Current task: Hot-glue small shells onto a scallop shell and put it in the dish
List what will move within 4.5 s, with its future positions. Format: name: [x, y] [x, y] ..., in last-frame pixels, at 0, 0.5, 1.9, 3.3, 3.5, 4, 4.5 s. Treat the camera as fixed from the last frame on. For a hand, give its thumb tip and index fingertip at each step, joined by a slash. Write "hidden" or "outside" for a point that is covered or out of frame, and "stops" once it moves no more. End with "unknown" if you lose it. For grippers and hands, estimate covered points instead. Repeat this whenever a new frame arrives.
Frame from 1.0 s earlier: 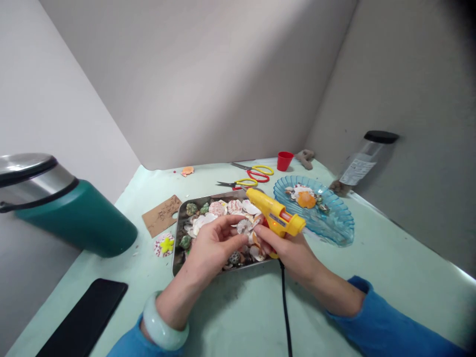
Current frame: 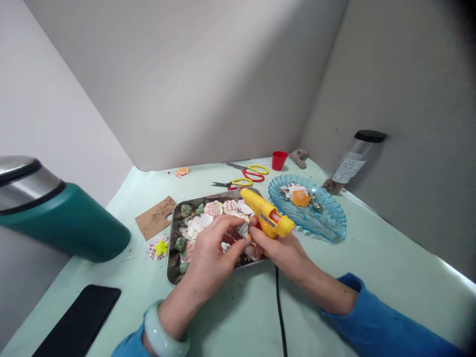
small grey spiral shell: [242, 229] [243, 231] [235, 224] [238, 233] [237, 232] [229, 222] hidden
small flat whitish scallop shell: hidden hidden hidden hidden hidden [232, 221] [215, 211]
left hand: [245, 239]/[247, 226] [246, 238]/[247, 226] [237, 222]/[238, 220] [250, 232]/[245, 231] [247, 230]/[244, 223] [237, 224]/[232, 215] [219, 214]/[216, 204]
right hand: [248, 227]/[249, 224] [249, 229]/[251, 225] [247, 223]/[250, 223] [246, 227]/[249, 227] [246, 226]/[249, 226] [249, 223]/[252, 221] [250, 224]/[252, 237]

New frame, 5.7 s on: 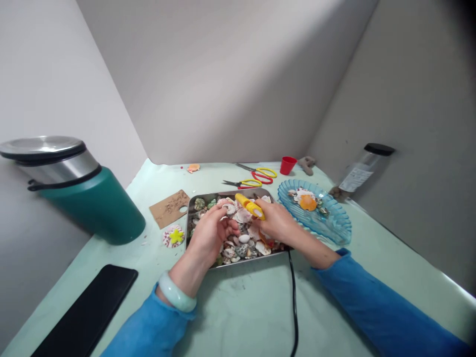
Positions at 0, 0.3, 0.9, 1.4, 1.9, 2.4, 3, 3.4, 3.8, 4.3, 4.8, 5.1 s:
yellow hot glue gun: [251, 206] [256, 199] [269, 202] [276, 199] [276, 200] [284, 208] [281, 212] stops
left hand: [232, 208]/[233, 203] [236, 209]/[233, 211] [257, 220]/[252, 222] [250, 215]/[244, 221] [253, 220]/[248, 223] [236, 206]/[235, 203] [239, 208]/[234, 209] [234, 206]/[232, 206] [240, 211]/[233, 212] [238, 211]/[233, 212] [236, 209]/[232, 209] [239, 212]/[234, 213]
right hand: [256, 220]/[252, 212] [251, 216]/[253, 213] [252, 217]/[253, 213] [256, 216]/[259, 207] [255, 217]/[258, 209] [276, 222]/[266, 228] [270, 225]/[263, 231] stops

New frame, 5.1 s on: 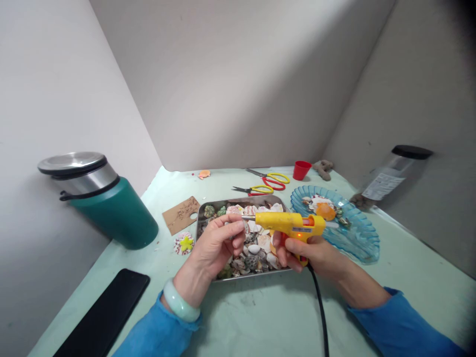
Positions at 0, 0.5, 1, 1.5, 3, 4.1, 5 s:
yellow hot glue gun: [293, 225] [293, 226] [292, 228] [292, 229] [295, 231] [295, 228] [295, 215]
small flat whitish scallop shell: [240, 217] [241, 217] [241, 218] [241, 219] [242, 221] [244, 220] [269, 245]
left hand: [247, 224]/[242, 224] [246, 223]/[242, 222] [245, 223]/[242, 221] [244, 222]/[241, 220] [244, 223]/[241, 224] [248, 227]/[243, 226] [273, 240]/[258, 240]
right hand: [283, 242]/[274, 246] [283, 242]/[274, 247] [283, 245]/[275, 249] [282, 246]/[275, 251] [284, 249]/[275, 250] [285, 246]/[276, 249] [271, 239]/[269, 222]

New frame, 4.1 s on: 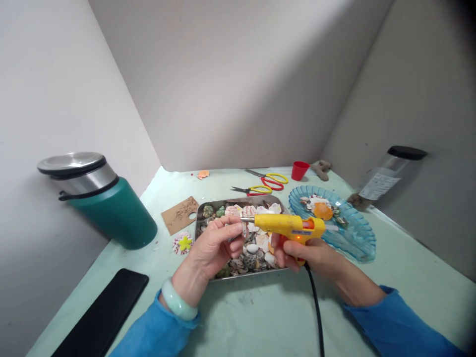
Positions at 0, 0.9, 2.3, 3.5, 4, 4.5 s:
yellow hot glue gun: [292, 227] [293, 215] [295, 212] [289, 212] [288, 213] [280, 222]
small grey spiral shell: hidden hidden [247, 236] [259, 230] stops
small flat whitish scallop shell: [242, 219] [266, 244] [273, 235] [264, 230] [265, 229] [258, 223]
left hand: [246, 227]/[241, 226] [270, 239]/[255, 239] [254, 220]/[257, 228] [267, 236]/[264, 226] stops
right hand: [282, 245]/[273, 248] [268, 238]/[267, 222] [273, 231]/[272, 220] [269, 226]/[271, 219] [269, 227]/[271, 218] unknown

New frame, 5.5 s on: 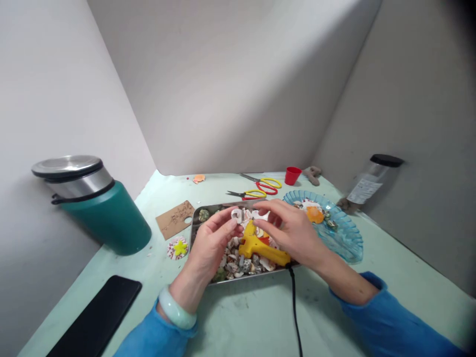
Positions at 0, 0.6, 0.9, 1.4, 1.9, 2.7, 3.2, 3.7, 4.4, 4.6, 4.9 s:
small grey spiral shell: [235, 216] [245, 223] [245, 223] [245, 223] [245, 223] [249, 227] [251, 223] [249, 225] [248, 225] [251, 224] [252, 226]
small flat whitish scallop shell: [238, 214] [248, 222] [249, 222] [249, 223] [249, 223] [249, 223] [251, 219] [249, 220] stops
left hand: [239, 218]/[238, 209] [248, 226]/[248, 215] [249, 228]/[248, 217] [250, 229]/[248, 218] [249, 229]/[248, 217] [243, 221]/[248, 216] [245, 223]/[247, 213] [247, 227]/[244, 221] [249, 229]/[245, 220] stops
right hand: [257, 221]/[254, 210] [254, 229]/[250, 216] [256, 230]/[251, 218] [255, 231]/[252, 219] [254, 233]/[251, 220] [250, 235]/[250, 222] [257, 228]/[252, 224] [255, 229]/[249, 220] stops

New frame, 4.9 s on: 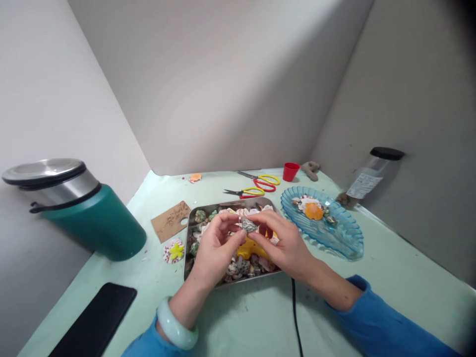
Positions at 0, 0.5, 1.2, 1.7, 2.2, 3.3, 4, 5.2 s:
small flat whitish scallop shell: [245, 223] [246, 223] [248, 222] [247, 219] [242, 232] [247, 228] stops

